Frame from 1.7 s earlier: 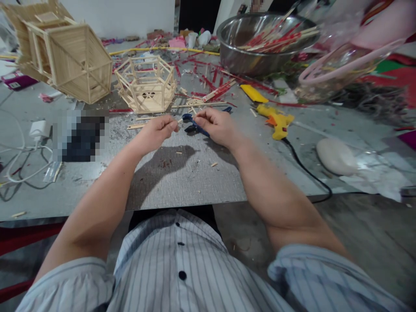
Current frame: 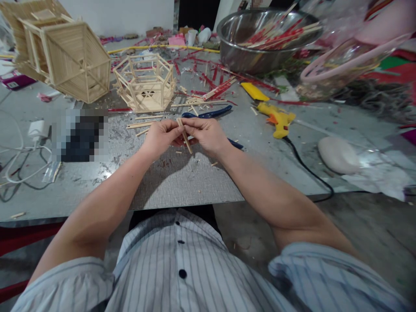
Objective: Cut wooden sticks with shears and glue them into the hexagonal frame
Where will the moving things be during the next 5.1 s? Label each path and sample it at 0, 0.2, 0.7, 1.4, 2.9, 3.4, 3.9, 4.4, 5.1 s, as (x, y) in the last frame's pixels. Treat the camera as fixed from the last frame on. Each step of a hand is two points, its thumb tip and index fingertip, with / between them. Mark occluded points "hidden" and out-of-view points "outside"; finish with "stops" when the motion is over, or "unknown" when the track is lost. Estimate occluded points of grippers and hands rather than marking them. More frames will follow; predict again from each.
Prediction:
short wooden stick: (185, 136) (185, 136) (172, 120) (174, 123) (184, 125) (183, 125) (184, 125) (188, 121) (188, 122)
short wooden stick: (187, 137) (186, 137) (174, 122) (177, 123) (187, 125) (185, 125) (186, 125) (190, 121) (190, 122)
left hand: (186, 127)/(185, 132) (187, 128)/(183, 133) (173, 115)/(171, 123) (175, 118)/(171, 124) (181, 138)/(180, 141) (185, 138)/(181, 144) (183, 138)/(180, 143) (187, 129)/(194, 128) (185, 130)/(185, 137)
right hand: (179, 125)/(172, 123) (178, 127)/(172, 124) (176, 132)/(175, 132) (180, 127)/(182, 129) (177, 127)/(178, 131) (175, 130)/(179, 134) (176, 130)/(180, 133) (177, 119)/(187, 131) (177, 118)/(187, 131)

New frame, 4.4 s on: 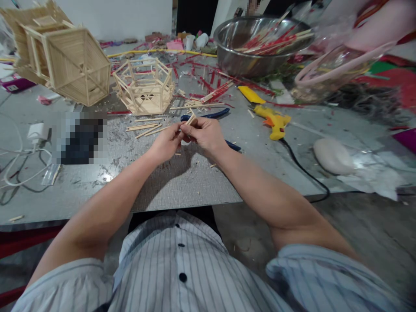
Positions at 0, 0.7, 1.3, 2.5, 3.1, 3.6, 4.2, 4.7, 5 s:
blue-handled shears: (203, 118) (203, 118) (201, 124) (213, 91) (201, 105) (191, 115) stops
short wooden stick: (187, 124) (187, 125) (161, 110) (172, 115) (170, 119) stops
short wooden stick: (188, 124) (189, 125) (162, 111) (174, 114) (172, 119) (171, 123) stops
left hand: (186, 132)/(193, 130) (184, 132)/(184, 139) (160, 119)/(163, 125) (174, 121)/(175, 131) (174, 124)/(171, 135) stops
right hand: (176, 122)/(186, 134) (176, 121)/(186, 133) (204, 138)/(210, 130) (196, 129)/(194, 115) (205, 123)/(200, 104) (200, 129)/(194, 108) (201, 127)/(195, 110) (201, 129)/(195, 113) (201, 130)/(195, 118)

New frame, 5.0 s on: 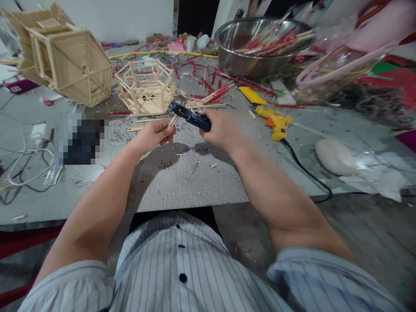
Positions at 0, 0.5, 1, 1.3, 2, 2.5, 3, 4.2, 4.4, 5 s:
short wooden stick: (173, 122) (174, 121) (173, 118) (172, 118) (165, 116) stops
left hand: (176, 127)/(172, 138) (176, 129)/(176, 134) (165, 115)/(164, 127) (174, 115)/(177, 128) (172, 117)/(169, 125) (173, 115)/(170, 125) (177, 113)/(170, 126) (177, 114)/(168, 127) (177, 115)/(167, 127) (172, 116)/(166, 127)
right hand: (202, 131)/(196, 119) (197, 132)/(195, 128) (198, 129)/(197, 123) (196, 131)/(194, 125) (197, 132)/(195, 126) (195, 133)/(194, 128) (194, 131)/(193, 123) (195, 133)/(193, 129) (193, 131)/(192, 125) (191, 132)/(191, 129)

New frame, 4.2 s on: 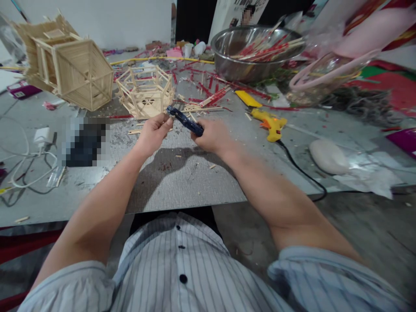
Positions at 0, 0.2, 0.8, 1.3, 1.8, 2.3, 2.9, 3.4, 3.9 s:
left hand: (176, 118)/(167, 130) (176, 118)/(167, 130) (172, 119)/(166, 130) (176, 118)/(168, 130) (178, 117)/(168, 129) (178, 121)/(170, 133) (178, 121)/(173, 132) (177, 121)/(172, 133) (177, 121)/(176, 131)
right hand: (193, 135)/(192, 132) (192, 134)/(191, 128) (190, 135)/(190, 131) (192, 134)/(193, 133) (189, 132)/(189, 123) (192, 137)/(188, 122) (193, 137)/(189, 120) (193, 137)/(188, 122) (192, 136)/(188, 124)

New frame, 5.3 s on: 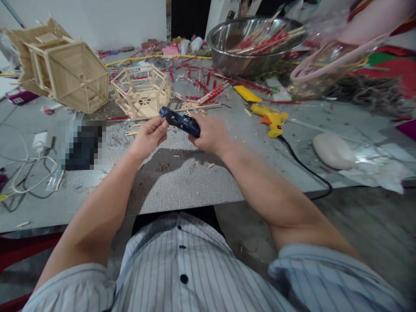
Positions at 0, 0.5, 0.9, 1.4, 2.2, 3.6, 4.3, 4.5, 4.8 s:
blue-handled shears: (181, 121) (181, 122) (181, 120) (186, 113) (193, 118) (251, 76) (250, 77) (259, 77) (262, 74)
short wooden stick: hidden hidden hidden hidden (163, 132) (189, 144) (209, 148) (201, 146) (190, 123)
left hand: (171, 123)/(164, 134) (172, 121)/(168, 133) (172, 120)/(173, 130) (171, 119)/(167, 132) (160, 137)/(160, 136) (158, 129)/(159, 127) (205, 145)/(203, 142) (194, 144)/(195, 146) (183, 132)/(188, 133)
right hand: (190, 136)/(183, 121) (189, 136)/(185, 124) (188, 134)/(187, 129) (192, 129)/(190, 117) (193, 131)/(201, 116) (228, 91)/(221, 85) (229, 88)/(218, 90) (243, 82)/(228, 84) (245, 82)/(231, 86)

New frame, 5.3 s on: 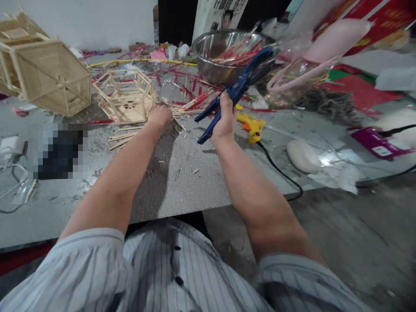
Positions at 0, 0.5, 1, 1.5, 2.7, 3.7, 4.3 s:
blue-handled shears: (238, 88) (235, 85) (186, 114) (176, 126) (186, 111) (180, 119) (177, 123)
short wooden stick: (172, 134) (168, 140) (164, 146) (164, 138) (161, 137) (154, 130) (154, 127)
long wooden stick: (184, 113) (189, 98) (167, 136) (164, 111) (158, 107) (148, 108) (150, 104)
left hand: (164, 116)/(168, 117) (168, 114)/(169, 119) (167, 145)/(172, 144) (170, 144)/(166, 142) (163, 142)/(163, 142) (158, 140)/(155, 141) (153, 139)/(153, 141)
right hand: (224, 91)/(209, 100) (219, 93)/(209, 103) (180, 133)/(174, 129) (172, 149)/(165, 132) (177, 132)/(181, 112) (176, 135)/(180, 118) (175, 138)/(177, 121)

